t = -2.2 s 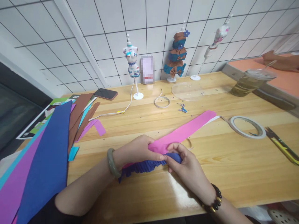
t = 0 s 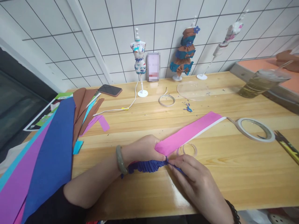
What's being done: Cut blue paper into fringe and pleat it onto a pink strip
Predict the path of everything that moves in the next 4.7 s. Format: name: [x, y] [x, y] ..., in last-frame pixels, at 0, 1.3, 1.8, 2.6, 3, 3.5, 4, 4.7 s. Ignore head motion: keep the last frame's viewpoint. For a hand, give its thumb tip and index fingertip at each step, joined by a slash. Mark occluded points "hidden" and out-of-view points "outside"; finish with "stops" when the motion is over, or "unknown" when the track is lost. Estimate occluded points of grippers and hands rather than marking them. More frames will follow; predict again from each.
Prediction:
left hand: [166, 158]/[161, 159] [166, 156]/[159, 157] [168, 157]/[160, 157] [169, 158]/[165, 158] [166, 153]/[162, 155] [167, 154]/[163, 156] [166, 153]/[165, 155] [167, 152]/[161, 154]
right hand: [174, 168]/[167, 164] [171, 158]/[168, 159] [171, 157]/[171, 157] [171, 156]/[168, 158] [174, 156]/[169, 155] [174, 157]/[167, 156] [172, 158]/[168, 158] [171, 152]/[170, 157]

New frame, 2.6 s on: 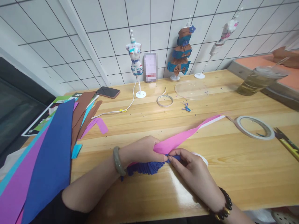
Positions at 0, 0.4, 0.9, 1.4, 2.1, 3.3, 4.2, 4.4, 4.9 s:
left hand: [168, 159]/[164, 160] [165, 155]/[161, 157] [166, 156]/[162, 157] [165, 155]/[165, 156] [166, 154]/[160, 156] [167, 154]/[163, 155] [167, 152]/[168, 153] stops
right hand: [170, 158]/[168, 159] [173, 157]/[169, 156] [173, 159]/[167, 157] [172, 159]/[167, 159] [171, 153]/[170, 158] [172, 152]/[170, 155] stops

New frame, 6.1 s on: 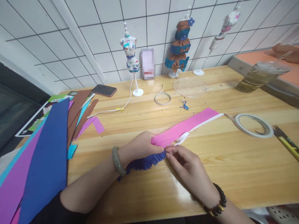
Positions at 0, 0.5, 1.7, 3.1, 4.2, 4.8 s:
pink paper strip with taped edge: [173, 132] [173, 132] [173, 133] [172, 131] [164, 135] [160, 136]
blue pleated paper strip: [143, 163] [144, 162] [143, 162] [144, 159] [141, 163] [137, 164]
left hand: [163, 151]/[162, 152] [163, 149]/[162, 151] [165, 149]/[159, 151] [163, 145]/[158, 149] [139, 163]/[144, 158] [131, 166]/[131, 162]
right hand: [169, 155]/[165, 154] [169, 157]/[164, 151] [169, 152]/[166, 156] [174, 155]/[172, 155] [175, 165]/[169, 155] [163, 165]/[153, 155]

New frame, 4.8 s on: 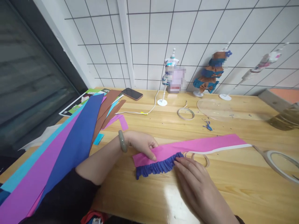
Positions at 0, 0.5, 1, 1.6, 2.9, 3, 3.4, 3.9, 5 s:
left hand: [156, 167]/[153, 163] [147, 173]/[148, 168] [141, 172]/[144, 167] [137, 164]/[139, 162] [138, 161]/[134, 157] [138, 161]/[134, 158] [143, 164]/[136, 158] [147, 166]/[140, 158] [149, 167]/[142, 158]
right hand: [183, 176]/[174, 163] [184, 183]/[177, 171] [184, 181]/[176, 170] [161, 177]/[154, 164] [160, 175]/[148, 166] [159, 175]/[148, 169] [158, 176]/[149, 168] [155, 174]/[150, 167] [154, 172]/[150, 170]

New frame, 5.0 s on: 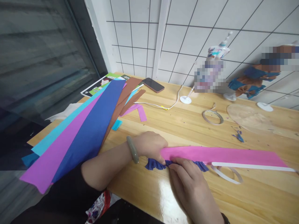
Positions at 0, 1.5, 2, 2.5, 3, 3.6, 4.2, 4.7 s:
blue pleated paper strip: [173, 164] [176, 165] [177, 165] [176, 165] [175, 165] [179, 167] stops
left hand: [168, 165]/[159, 153] [167, 156]/[157, 153] [158, 160]/[156, 154] [157, 158]/[154, 152] [159, 159]/[153, 151] [183, 163]/[184, 162] [182, 163]/[183, 164] [182, 163]/[182, 164]
right hand: [174, 172]/[169, 167] [172, 189]/[164, 177] [163, 183]/[155, 174] [159, 187]/[150, 178] [202, 184]/[192, 166] [192, 172]/[186, 166] [194, 172]/[186, 169] [196, 173]/[187, 170]

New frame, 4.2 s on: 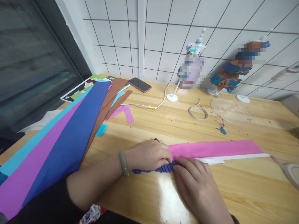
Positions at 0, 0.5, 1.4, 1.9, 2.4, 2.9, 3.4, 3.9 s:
blue pleated paper strip: [166, 167] [166, 168] [166, 168] [166, 167] [167, 165] [169, 167] [174, 166] [172, 165]
left hand: [170, 163]/[171, 163] [170, 163]/[170, 164] [170, 164]/[172, 164] [170, 163]/[170, 164] [173, 173]/[174, 167] [180, 182]/[170, 164] [172, 169]/[172, 166] [171, 165]/[172, 165]
right hand: [181, 171]/[173, 168] [182, 173]/[174, 170] [182, 176]/[179, 175] [186, 179]/[182, 175] [187, 173]/[179, 165] [182, 173]/[178, 167] [184, 172]/[182, 167] [180, 171]/[176, 165]

